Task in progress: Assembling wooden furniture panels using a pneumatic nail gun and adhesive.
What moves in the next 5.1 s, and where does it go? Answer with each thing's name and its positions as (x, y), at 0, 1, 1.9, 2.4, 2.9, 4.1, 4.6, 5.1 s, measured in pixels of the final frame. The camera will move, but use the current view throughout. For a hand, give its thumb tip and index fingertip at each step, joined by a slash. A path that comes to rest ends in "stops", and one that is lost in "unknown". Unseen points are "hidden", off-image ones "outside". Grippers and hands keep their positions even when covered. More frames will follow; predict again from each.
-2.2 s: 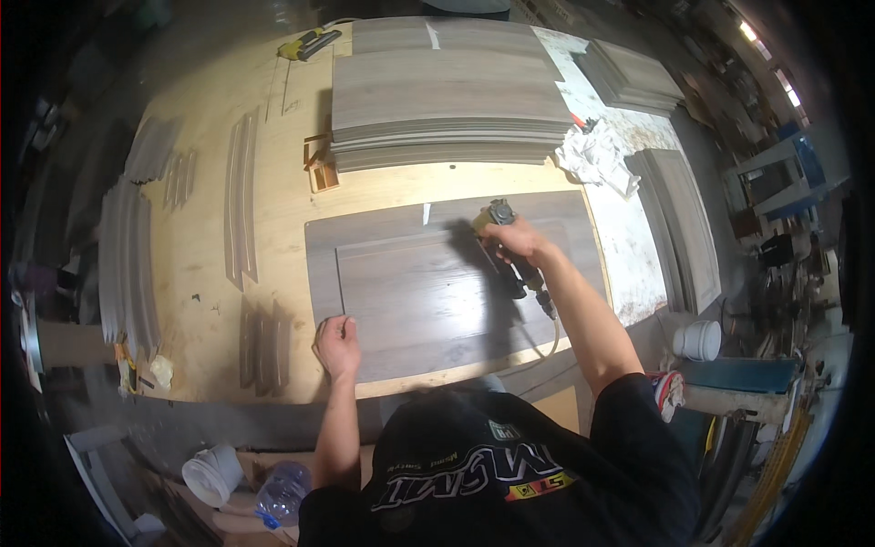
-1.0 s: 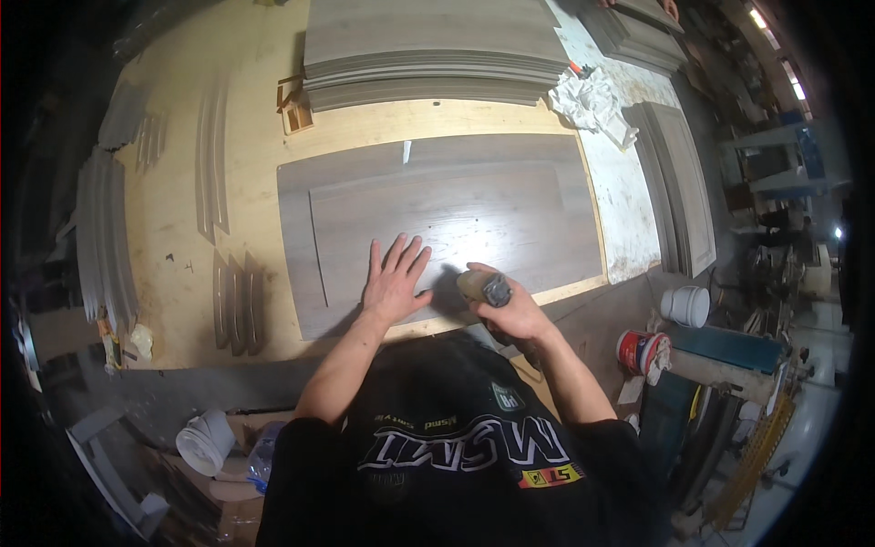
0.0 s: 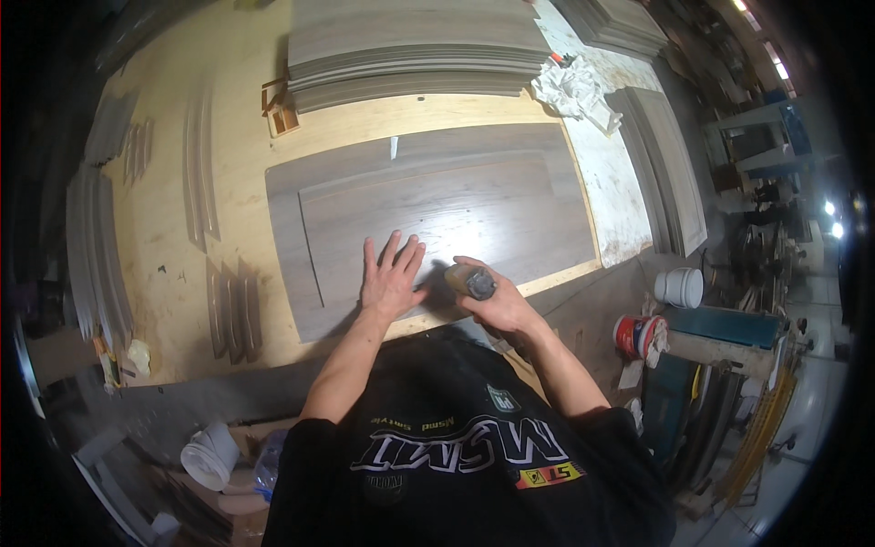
yellow pneumatic nail gun: (472, 286) (501, 274) (575, 214) (574, 213) (598, 195) stops
gray framed cabinet door panel: (429, 230) (429, 230) (439, 228) (438, 231) (435, 231) (437, 168) (425, 153) (420, 226)
left hand: (424, 292)/(422, 247) (423, 285)/(417, 246) (338, 316)/(312, 290) (333, 317)/(311, 291) (330, 317)/(309, 294) (246, 195)/(249, 201) (253, 201)/(251, 194) (295, 254)/(276, 240)
right hand: (462, 300)/(459, 260) (489, 286)/(488, 253) (572, 215)/(563, 193) (571, 213)/(565, 188) (554, 209)/(562, 184) (594, 148)/(592, 150) (559, 152)/(557, 143) (538, 199)/(540, 187)

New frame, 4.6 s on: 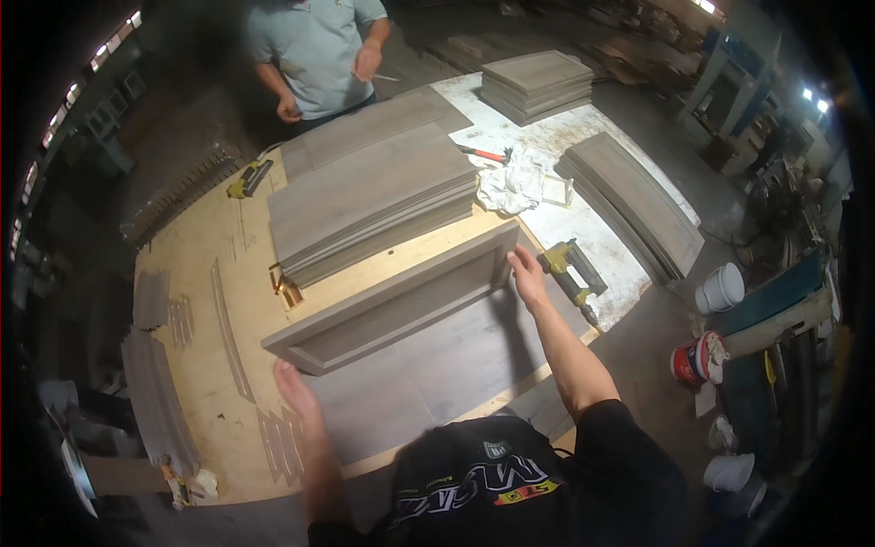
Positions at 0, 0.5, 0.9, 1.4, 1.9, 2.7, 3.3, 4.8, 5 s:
gray framed cabinet door panel: (399, 301) (419, 357) (432, 368) (436, 377) (470, 403) (666, 238) (644, 205) (604, 206) (604, 206)
left hand: (283, 362)/(282, 355) (328, 397)/(311, 388) (366, 444)/(344, 419) (355, 444)/(340, 428) (384, 467)/(398, 466) (626, 254)/(623, 256) (603, 284)/(601, 289) (334, 395)/(332, 392) (332, 414)/(329, 411)
right hand: (513, 254)/(513, 244) (519, 298)/(520, 286) (538, 356)/(530, 328) (543, 372)/(545, 343) (550, 377)/(544, 378) (702, 292)/(696, 284) (693, 255)/(700, 257) (454, 387)/(451, 352) (450, 386)/(447, 352)

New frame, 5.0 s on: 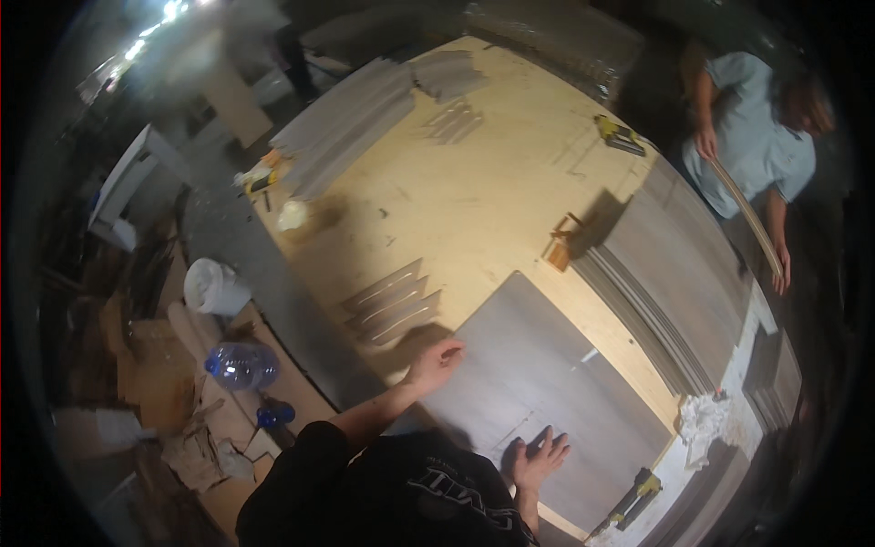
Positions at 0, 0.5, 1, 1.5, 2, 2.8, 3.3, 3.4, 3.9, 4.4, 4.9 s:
long mitered trim strip: hidden hidden hidden (370, 149) (366, 155) (535, 207) (550, 215) (540, 223) (536, 230) stops
long mitered trim strip: hidden hidden hidden hidden (356, 143) (518, 212) stops
long mitered trim strip: hidden hidden hidden hidden (356, 145) (489, 187) (499, 196) (504, 207) (511, 212) stops
left hand: (461, 355)/(460, 346) (325, 272)/(325, 260) (311, 212)/(311, 198) (321, 211)/(318, 185) (319, 227)/(317, 204) (451, 222)/(448, 233) (461, 236)/(471, 213) (463, 240)/(476, 217) (344, 210)/(352, 185) (340, 213)/(347, 181) (330, 210)/(341, 193)
right hand: (517, 444)/(550, 430) (528, 383)/(556, 373) (431, 311)/(459, 305) (338, 222)/(351, 216) (351, 173)/(344, 177) (481, 229)/(502, 240) (521, 259)/(538, 255) (518, 259)/(534, 257) (382, 226)/(396, 218) (345, 190)/(354, 201) (339, 189)/(353, 195)

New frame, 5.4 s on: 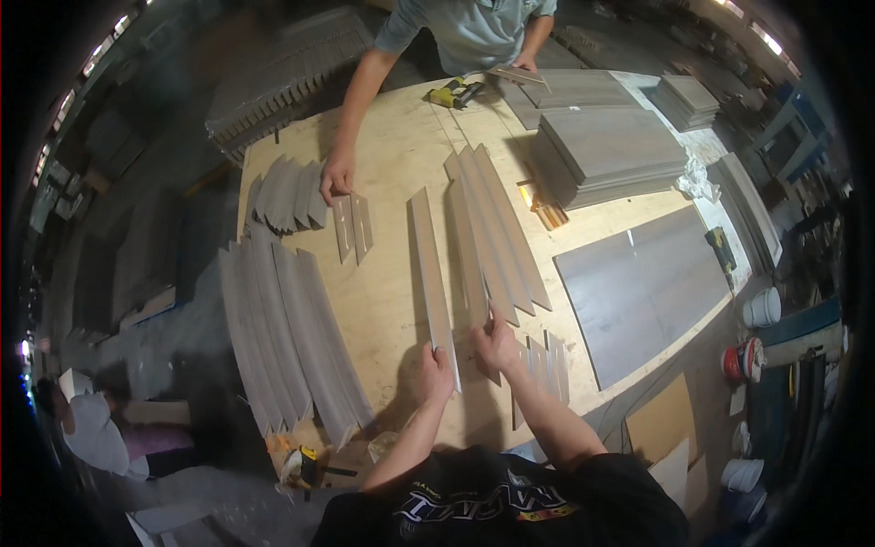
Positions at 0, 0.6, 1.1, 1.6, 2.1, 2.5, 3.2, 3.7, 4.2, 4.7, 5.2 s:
long mitered trim strip: (468, 257) (470, 236) (474, 242) stops
long mitered trim strip: (431, 280) (452, 246) stops
small white glue bag: (383, 446) (383, 446) (383, 446) (386, 449) (467, 369) (586, 259) (517, 159) (509, 157) (516, 166) (532, 196) (559, 256)
left hand: (440, 349)/(433, 339) (470, 317)/(457, 295) (430, 408)/(424, 395) (395, 471)/(372, 460) (487, 387)/(480, 364) (474, 317)/(457, 288) (416, 306)/(398, 283) stops
right hand: (478, 330)/(492, 306) (486, 306)/(487, 285) (478, 389)/(474, 367) (405, 446)/(391, 424) (461, 404)/(468, 355) (572, 275)/(566, 262) (509, 156)/(518, 151) (501, 155)/(511, 159) (508, 162)/(520, 161) (525, 194)/(533, 193) (552, 260)/(560, 256)

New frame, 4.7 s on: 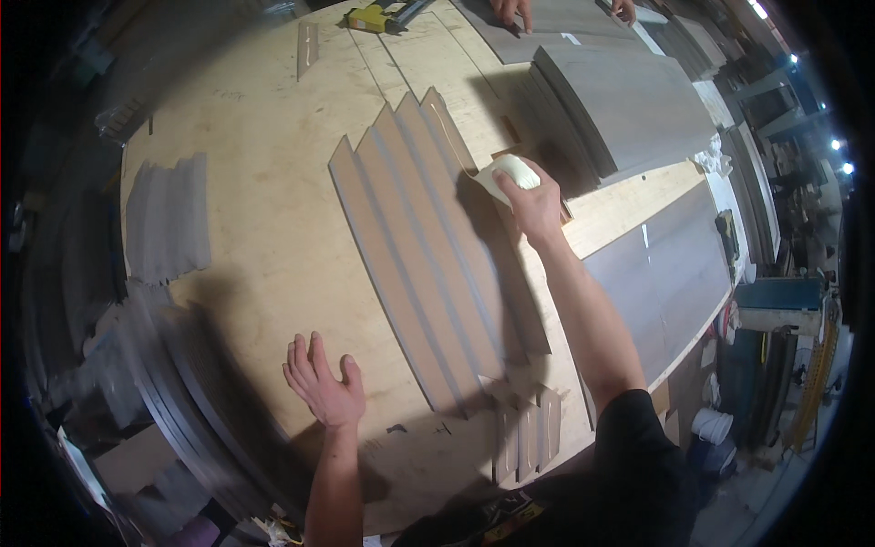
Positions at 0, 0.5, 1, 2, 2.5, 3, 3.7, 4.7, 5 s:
small white glue bag: (509, 178) (553, 284) (567, 343) (436, 99) (456, 119) (496, 213) (543, 349) (451, 135) (462, 137)
right hand: (496, 174)/(506, 165) (540, 283)/(548, 267) (553, 345)/(563, 327) (426, 96)/(443, 87) (447, 117)/(464, 107) (486, 210)/(500, 196) (535, 347)/(543, 330) (440, 135)/(456, 120) (451, 137)/(465, 120)

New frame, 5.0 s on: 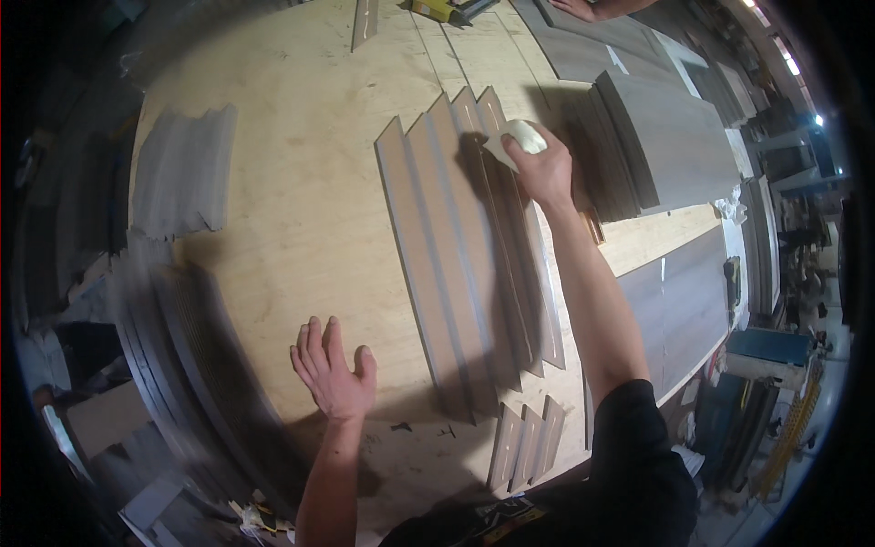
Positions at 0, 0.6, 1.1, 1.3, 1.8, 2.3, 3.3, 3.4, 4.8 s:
small white glue bag: (515, 141) (469, 102) (490, 139) (503, 188) (530, 317) (537, 381) (457, 128) (457, 133) (527, 391)
right hand: (503, 139)/(517, 124) (457, 99)/(477, 90) (477, 135)/(495, 128) (490, 184)/(505, 173) (518, 317)/(529, 301) (531, 383)/(538, 362) (445, 123)/(465, 111) (446, 126)/(467, 114) (516, 393)/(525, 370)

